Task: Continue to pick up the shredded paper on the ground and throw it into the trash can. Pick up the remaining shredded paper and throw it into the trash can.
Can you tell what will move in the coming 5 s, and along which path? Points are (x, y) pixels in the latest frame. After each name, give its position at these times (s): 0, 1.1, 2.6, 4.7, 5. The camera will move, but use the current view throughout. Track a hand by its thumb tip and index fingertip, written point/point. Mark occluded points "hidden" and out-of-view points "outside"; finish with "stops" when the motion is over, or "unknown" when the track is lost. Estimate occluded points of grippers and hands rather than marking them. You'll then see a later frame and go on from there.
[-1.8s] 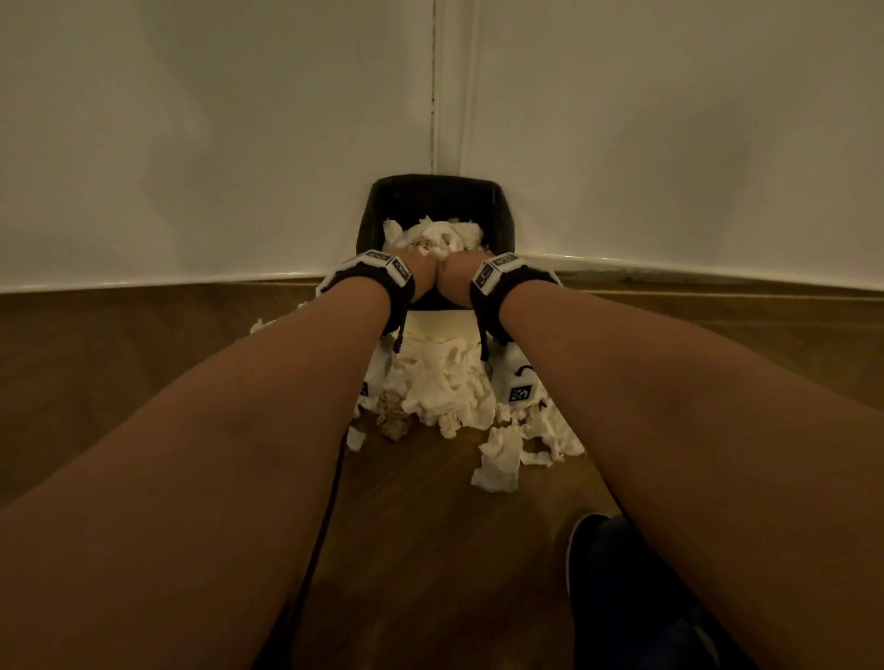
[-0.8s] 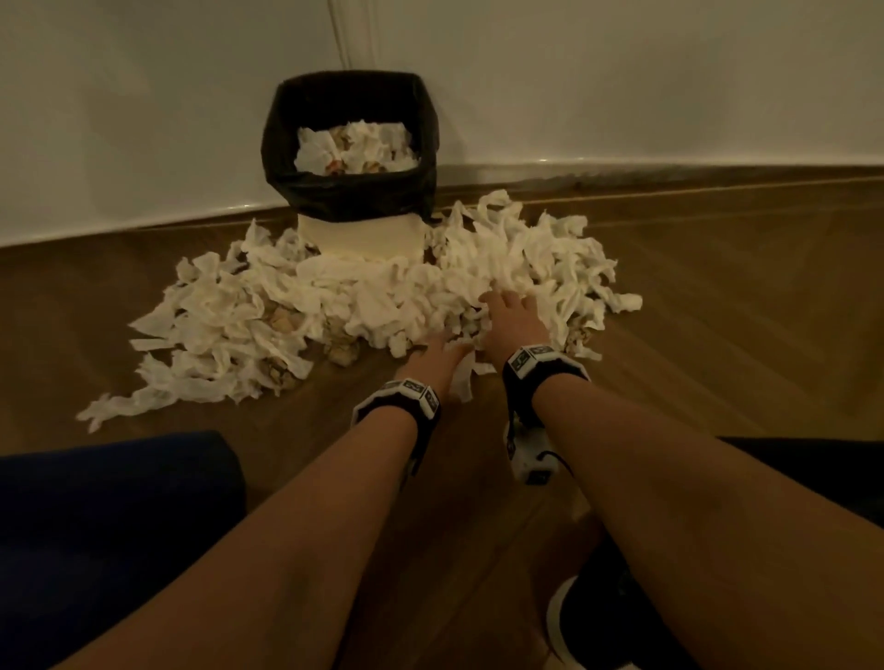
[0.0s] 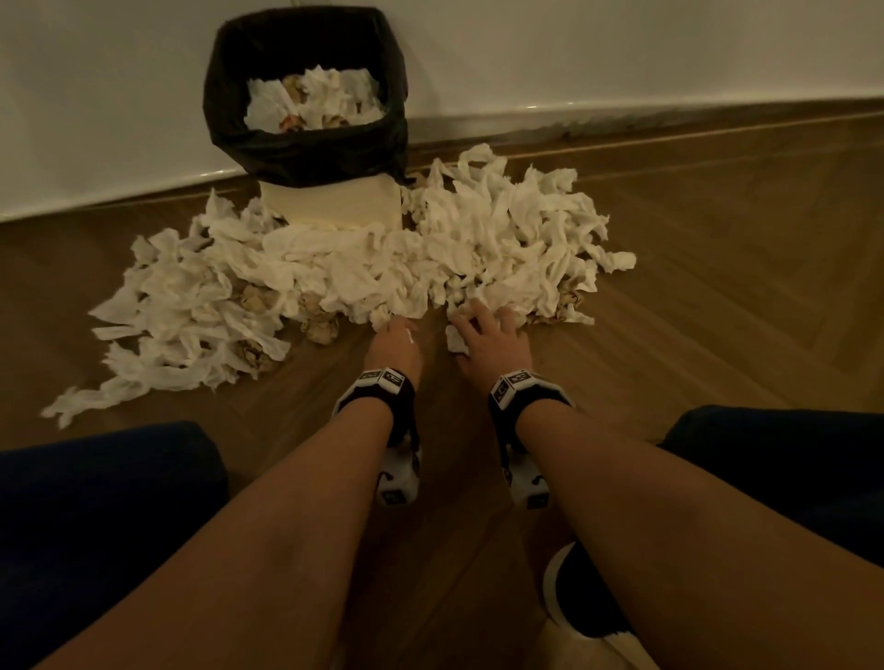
small white paper scrap: (410, 333) (379, 323) (235, 41) hidden hidden
torn white paper pieces: (457, 337) (502, 310) outside hidden hidden
left hand: (406, 332)/(409, 327) (350, 334)/(371, 316) (208, 27)/(219, 8) (312, 120)/(308, 96) (283, 79)/(278, 55)
right hand: (458, 354)/(454, 312) (517, 299)/(515, 321) outside (325, 125)/(334, 110) (317, 69)/(318, 47)

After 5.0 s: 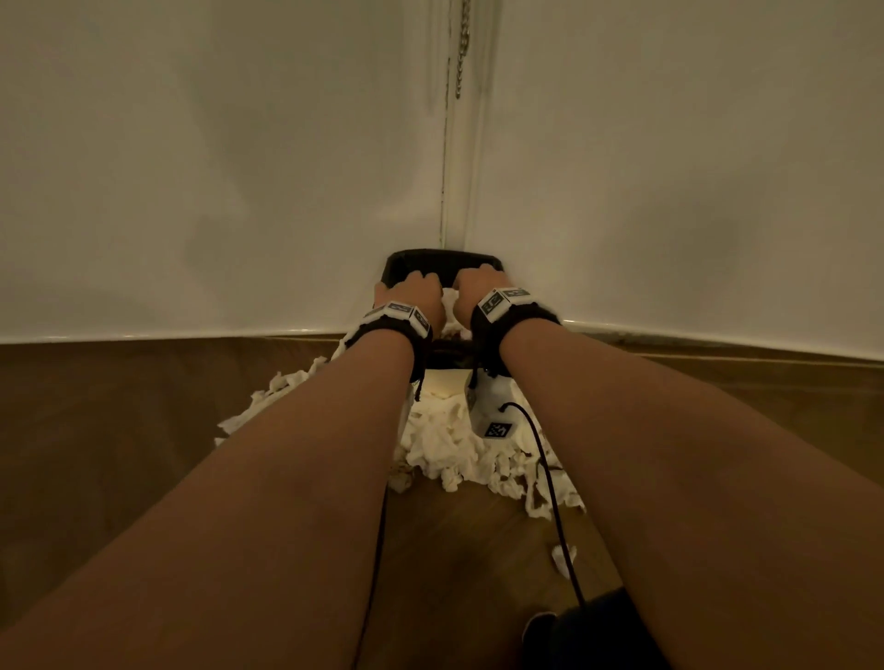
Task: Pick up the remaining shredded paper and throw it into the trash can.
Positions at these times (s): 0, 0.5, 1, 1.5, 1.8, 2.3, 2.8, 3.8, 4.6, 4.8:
long white paper strip: hidden hidden hidden (204, 503) (198, 492) (228, 512) (225, 511) (215, 515) (267, 418) (283, 389)
wad of white shredded paper: hidden hidden hidden hidden hidden hidden hidden (288, 444) (316, 423) (315, 398)
left hand: (434, 307)/(432, 288) (317, 360)/(320, 347) (212, 455)/(224, 441) (190, 520)/(196, 508) (242, 507)/(241, 471) (235, 524)/(218, 518) (205, 517)/(210, 505) (209, 522)/(214, 502) (221, 462)/(250, 486) (270, 466)/(282, 463)
right hand: (460, 306)/(460, 288) (419, 309)/(425, 305) (319, 402)/(330, 398) (313, 443)/(314, 447) (304, 437)/(301, 440) (287, 446)/(298, 450) (276, 465)/(274, 468) (286, 446)/(281, 437) (306, 411)/(282, 416) (310, 371)/(300, 389)

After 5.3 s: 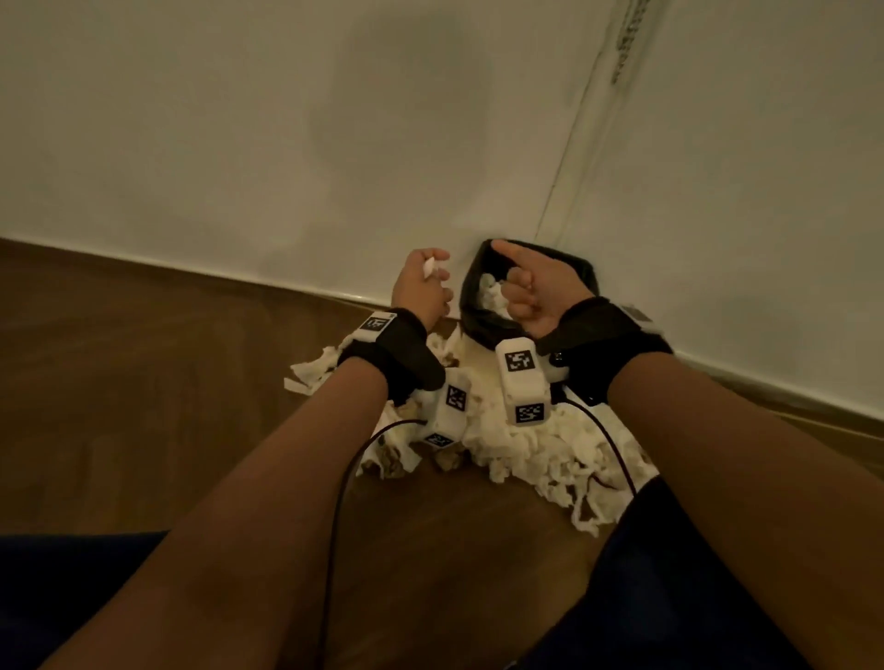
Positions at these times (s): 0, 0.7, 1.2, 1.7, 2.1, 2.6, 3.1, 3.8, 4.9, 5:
long white paper strip: (431, 267) (507, 283) hidden hidden hidden hidden hidden hidden hidden hidden
wad of white shredded paper: (467, 314) (557, 265) (545, 288) (537, 287) hidden hidden hidden hidden hidden hidden
small crumpled white paper: hidden hidden hidden hidden hidden (366, 437) (347, 460) hidden (322, 414) (327, 405)
handful of brown and white paper: hidden hidden hidden hidden hidden (386, 461) (386, 461) hidden (432, 434) (437, 423)
left hand: (427, 282)/(446, 262) (507, 285)/(512, 269) (527, 293)/(534, 282) (520, 297)/(525, 298) (391, 333)/(403, 325) (370, 441)/(375, 433) (347, 463)/(343, 463) (343, 465)/(340, 458) (329, 429)/(341, 424) (328, 417)/(338, 408)
right hand: (512, 252)/(490, 247) (551, 258)/(536, 264) (563, 290)/(553, 288) (530, 317)/(533, 312) (482, 273)/(476, 280) (427, 404)/(431, 408) (405, 435)/(405, 432) (403, 478)/(400, 476) (433, 415)/(431, 415) (439, 399)/(441, 403)

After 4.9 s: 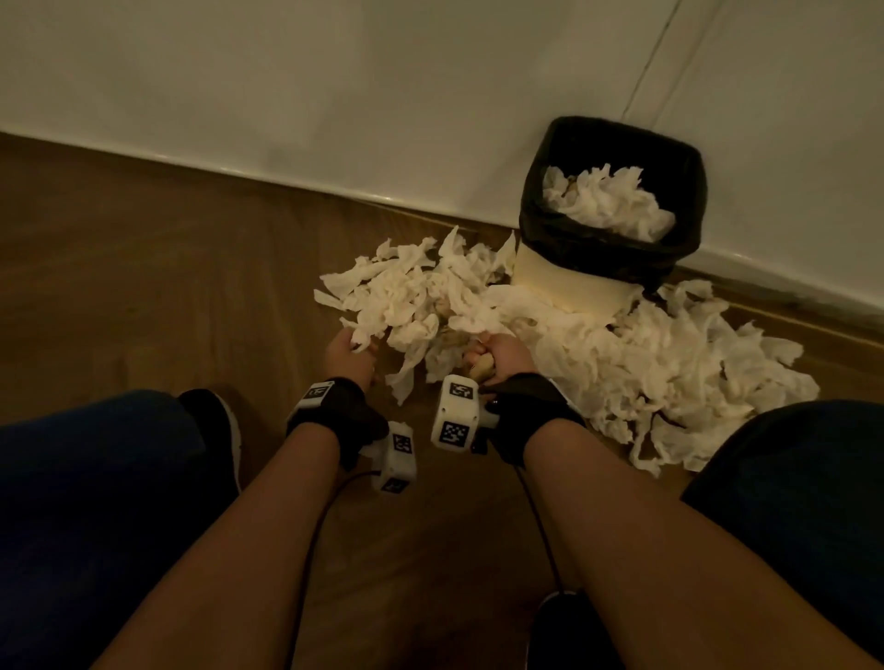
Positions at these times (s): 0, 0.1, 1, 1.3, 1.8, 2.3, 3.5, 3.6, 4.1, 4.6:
small crumpled white paper: (358, 334) (362, 325) (539, 107) (589, 129) (599, 190) hidden hidden hidden hidden hidden
handful of brown and white paper: (481, 362) (489, 351) (718, 122) (691, 106) (639, 193) (628, 192) stops
crumpled brown paper ball: (497, 379) (497, 379) (497, 379) (497, 379) (497, 379) (497, 379) (487, 362) (490, 363) (505, 369) (499, 358)
left hand: (365, 351)/(378, 346) (364, 338)/(375, 328) (528, 120)/(555, 87) (604, 145)/(602, 107) (599, 200)/(607, 167) (594, 199)/(590, 206) (471, 340)/(476, 329) (482, 354)/(488, 342) (502, 408)/(491, 372) (482, 377)/(477, 367)
right hand: (482, 340)/(480, 341) (491, 322)/(495, 328) (731, 65)/(708, 91) (668, 111)/(677, 93) (640, 206)/(664, 168) (655, 198)/(648, 188) (490, 357)/(489, 340) (490, 361)/(488, 343) (496, 374)/(504, 364) (484, 364)/(485, 360)

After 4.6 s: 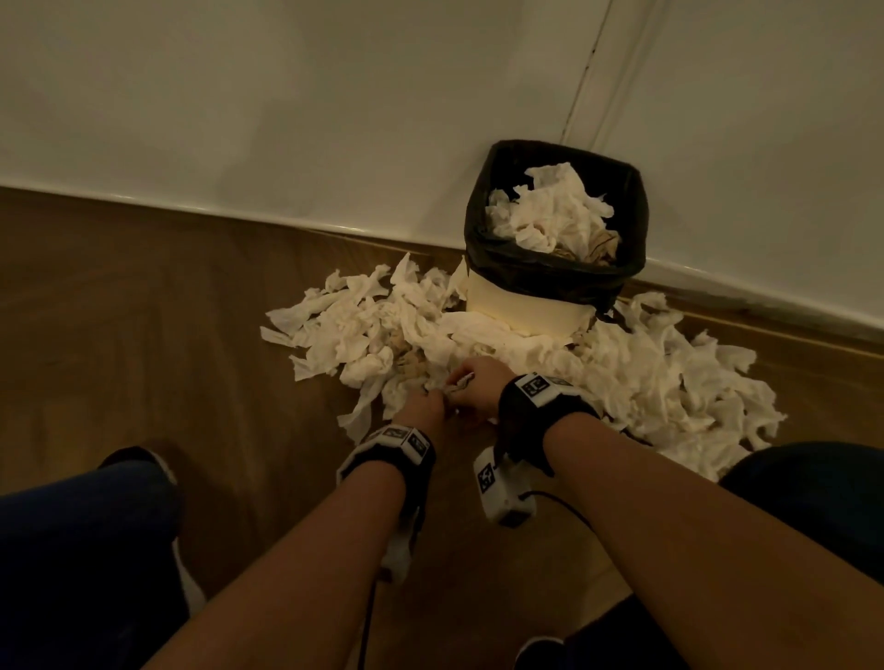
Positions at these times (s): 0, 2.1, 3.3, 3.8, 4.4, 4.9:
crumpled brown paper ball: (457, 388) (665, 147) hidden hidden hidden hidden
left hand: (443, 408)/(438, 398) (508, 140)/(510, 129) (550, 249)/(543, 248) (383, 261)/(394, 253) (380, 353)/(387, 338) (402, 364)/(396, 352)
right hand: (442, 397)/(443, 391) (669, 144)/(656, 148) (559, 241)/(563, 229) (470, 209)/(477, 227) (412, 356)/(414, 366) (395, 387)/(409, 365)

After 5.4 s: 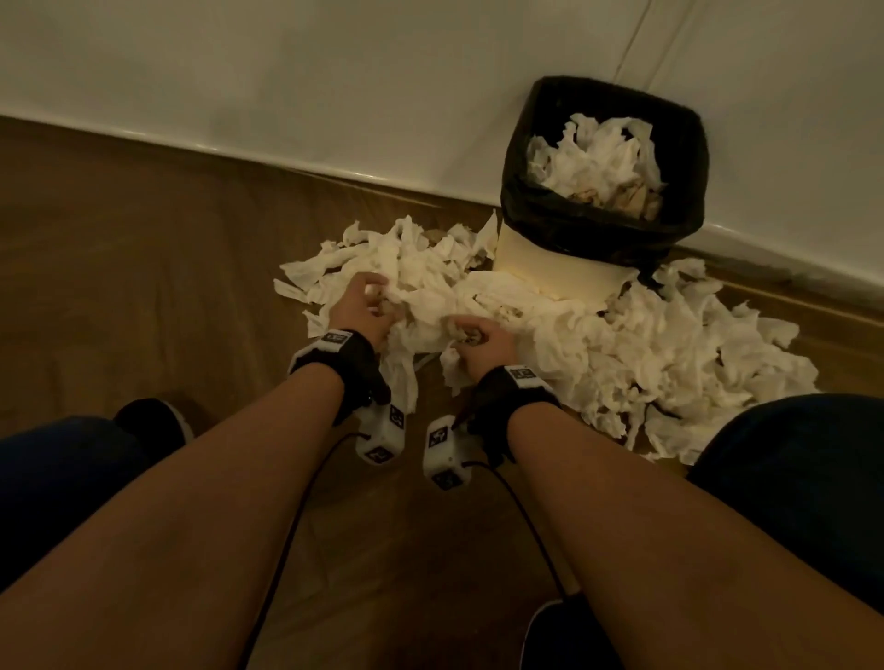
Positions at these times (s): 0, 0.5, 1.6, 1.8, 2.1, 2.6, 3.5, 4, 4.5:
clump of white and tan paper: (387, 297) (390, 301) (504, 59) (615, 3) (647, 84) (614, 146) hidden hidden hidden
bunch of white paper shreds: (460, 340) (471, 316) (680, 58) (719, 51) (706, 114) (654, 159) hidden hidden hidden
left hand: (397, 306)/(389, 283) (379, 295)/(382, 269) (477, 71)/(473, 32) (583, 10)/outside (631, 69)/(636, 43) (599, 136)/(605, 123) (582, 208)/(561, 213) (549, 209)/(535, 176) (472, 164)/(487, 162)
right hand: (454, 343)/(450, 324) (473, 311)/(472, 283) (701, 23)/outside outside (724, 92)/(727, 62) (684, 152)/(675, 128) (600, 207)/(596, 209) (606, 197)/(610, 195) (569, 77)/(563, 102)

